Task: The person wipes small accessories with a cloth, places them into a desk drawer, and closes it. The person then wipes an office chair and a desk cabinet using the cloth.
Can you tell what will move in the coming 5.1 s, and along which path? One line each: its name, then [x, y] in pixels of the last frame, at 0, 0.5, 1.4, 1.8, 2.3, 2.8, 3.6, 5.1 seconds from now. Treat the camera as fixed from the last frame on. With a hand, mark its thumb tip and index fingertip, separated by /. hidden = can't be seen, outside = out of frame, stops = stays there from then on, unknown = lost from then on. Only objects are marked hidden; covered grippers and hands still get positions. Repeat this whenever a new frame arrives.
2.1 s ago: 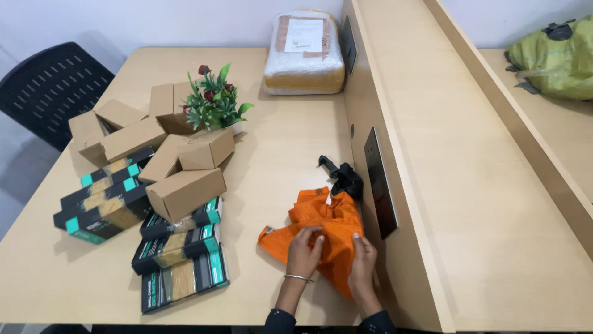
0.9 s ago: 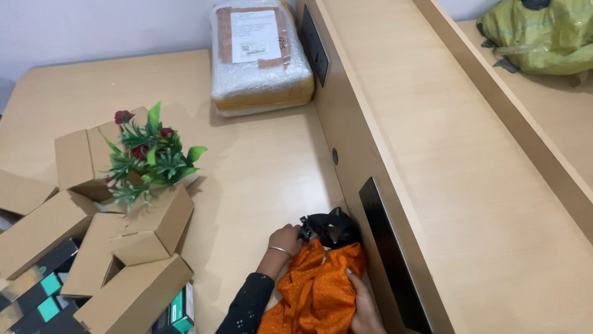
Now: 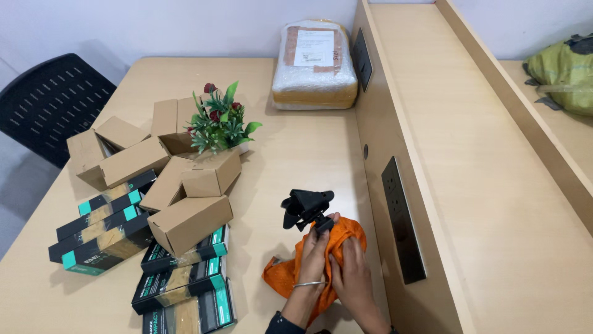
orange cloth: [320, 262] [329, 280] [327, 265] [331, 297] [323, 271] [329, 282] [323, 285] [317, 258]
black phone mount with strap: [309, 210] [307, 226] [266, 219] [300, 244] [262, 238] [285, 241] [298, 227] [276, 233]
left hand: [326, 229]/[333, 217] [326, 247]/[334, 224] [286, 218]/[292, 211] [320, 236]/[323, 223] [254, 218]/[251, 197] [283, 223]/[285, 202] [311, 216]/[316, 209] [300, 223]/[310, 224]
right hand: [332, 257]/[346, 237] [330, 258]/[326, 247] [357, 223]/[347, 229] [329, 238]/[331, 242] [343, 234]/[336, 245] [337, 239]/[330, 250] [333, 243]/[328, 236] [322, 275]/[319, 254]

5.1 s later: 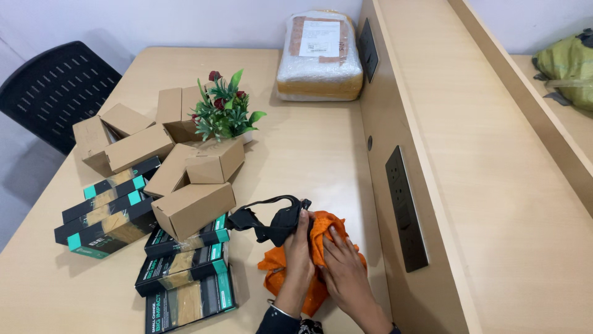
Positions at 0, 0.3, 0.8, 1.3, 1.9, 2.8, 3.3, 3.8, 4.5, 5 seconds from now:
orange cloth: [317, 249] [329, 246] [322, 261] [330, 273] [305, 265] [334, 252] [324, 260] [322, 271] [314, 248] [326, 256]
black phone mount with strap: [278, 221] [302, 231] [292, 222] [306, 226] [312, 232] [316, 234] [309, 247] [308, 232] [293, 229] [308, 256]
left hand: [302, 213]/[312, 215] [311, 223]/[327, 215] [290, 218]/[314, 211] [278, 219]/[312, 214] [323, 237]/[336, 234] [303, 230]/[317, 225] [303, 230]/[310, 251] [299, 228]/[316, 235] [296, 238]/[305, 264] [304, 238]/[319, 243]
right hand: [322, 266]/[320, 246] [335, 250]/[335, 226] [343, 260]/[343, 233] [355, 250]/[350, 256] [343, 252]/[344, 222] [341, 254]/[341, 245] [331, 257]/[329, 251] [340, 253]/[336, 244] [308, 257]/[316, 244] [327, 254]/[326, 249]

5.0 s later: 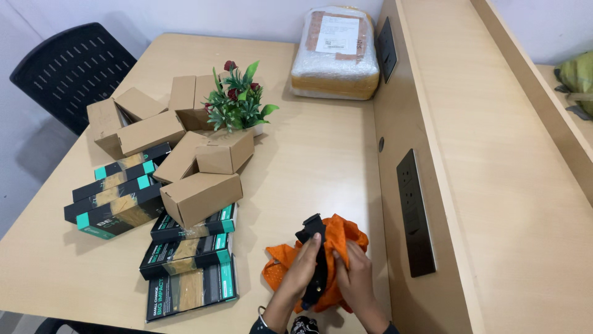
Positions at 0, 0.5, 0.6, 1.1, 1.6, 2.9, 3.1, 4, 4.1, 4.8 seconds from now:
orange cloth: [334, 252] [333, 286] [320, 282] [324, 282] [319, 245] [334, 257] [336, 248] [328, 238] stops
black phone mount with strap: [315, 252] [323, 258] [329, 247] [325, 240] [294, 263] [298, 236] [309, 245] [308, 263] [310, 274] outside
left hand: [313, 234]/[327, 239] [330, 248]/[326, 229] [313, 240]/[312, 223] [333, 254]/[322, 229] [311, 262]/[307, 222] [312, 230]/[319, 218] [334, 242]/[329, 219] [282, 251]/[289, 244] [286, 261]/[294, 254] [354, 328]/[368, 333]
right hand: [335, 251]/[334, 246] [342, 248]/[335, 243] [352, 243]/[341, 241] [349, 253]/[335, 251] [308, 283]/[314, 247] [339, 274]/[339, 246] [331, 258]/[348, 232] [320, 308]/[354, 245] [314, 319]/[358, 250] outside

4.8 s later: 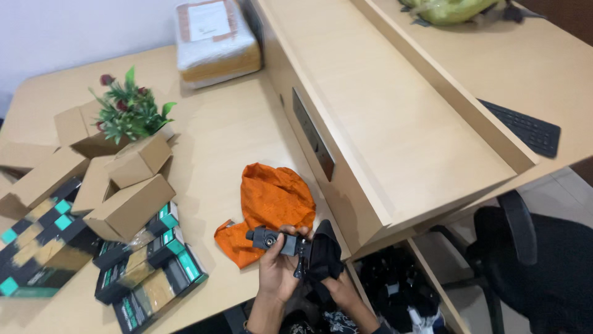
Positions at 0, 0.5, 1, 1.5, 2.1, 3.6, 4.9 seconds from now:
black phone mount with strap: [304, 250] [363, 321] outside outside [410, 325] [396, 287] [389, 280]
wooden drawer: [398, 292] [398, 292] [398, 292] [398, 292] [398, 292] [398, 292] [445, 265]
left hand: [280, 235]/[291, 233] [365, 312]/[370, 313] outside/[402, 322] outside/[422, 333] [409, 308]/[408, 305] [406, 320]/[396, 287] [397, 311]/[385, 276]
right hand: [320, 279]/[316, 265] outside/[378, 323] outside outside outside/[414, 324] [397, 276]/[397, 260] [397, 283]/[408, 264]

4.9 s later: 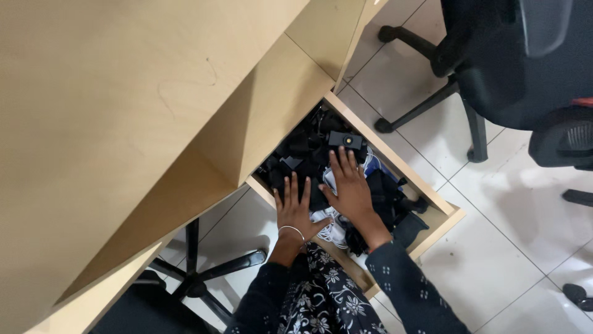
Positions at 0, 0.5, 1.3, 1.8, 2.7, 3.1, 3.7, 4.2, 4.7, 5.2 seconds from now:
black phone mount with strap: [310, 186] [301, 170] hidden hidden hidden hidden hidden hidden hidden hidden
wooden drawer: [357, 190] [354, 187] [343, 180] [336, 170] [316, 154] [313, 155] [301, 151] [295, 147] [296, 146] [300, 143]
left hand: [332, 222]/[307, 178] [326, 207]/[318, 177] [339, 223]/[316, 191] [363, 238]/[354, 211] [313, 207]/[299, 184] [325, 236]/[297, 208] [319, 228]/[298, 196] [303, 215]/[280, 183] [299, 201]/[273, 171] [298, 192]/[289, 158]
right hand: [322, 186]/[333, 151] [310, 179]/[314, 146] [361, 215]/[368, 189] [365, 209]/[396, 191] [336, 190]/[355, 165] [332, 186]/[350, 157] [311, 172]/[325, 141] [300, 155]/[313, 129] [295, 172]/[295, 152] [305, 180]/[302, 166]

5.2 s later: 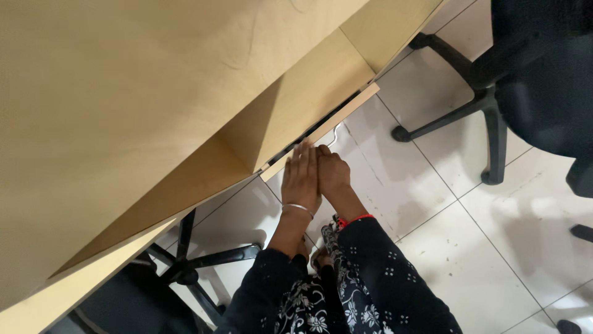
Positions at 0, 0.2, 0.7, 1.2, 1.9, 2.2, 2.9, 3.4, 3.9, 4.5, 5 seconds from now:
wooden drawer: [320, 131] [320, 133] [321, 134] [319, 127] [328, 141] [297, 161] stops
left hand: [312, 182]/[309, 144] [319, 174]/[315, 139] [316, 164]/[314, 128] [291, 180]/[293, 164] [302, 174]/[306, 156] [283, 274]/[297, 237] outside [41, 244]/[10, 216] outside outside outside
right hand: [319, 170]/[318, 156] [317, 167]/[320, 159] [321, 175]/[318, 157] [318, 167]/[325, 137] [327, 145]/[342, 127] [282, 260]/[285, 226] outside outside outside outside outside

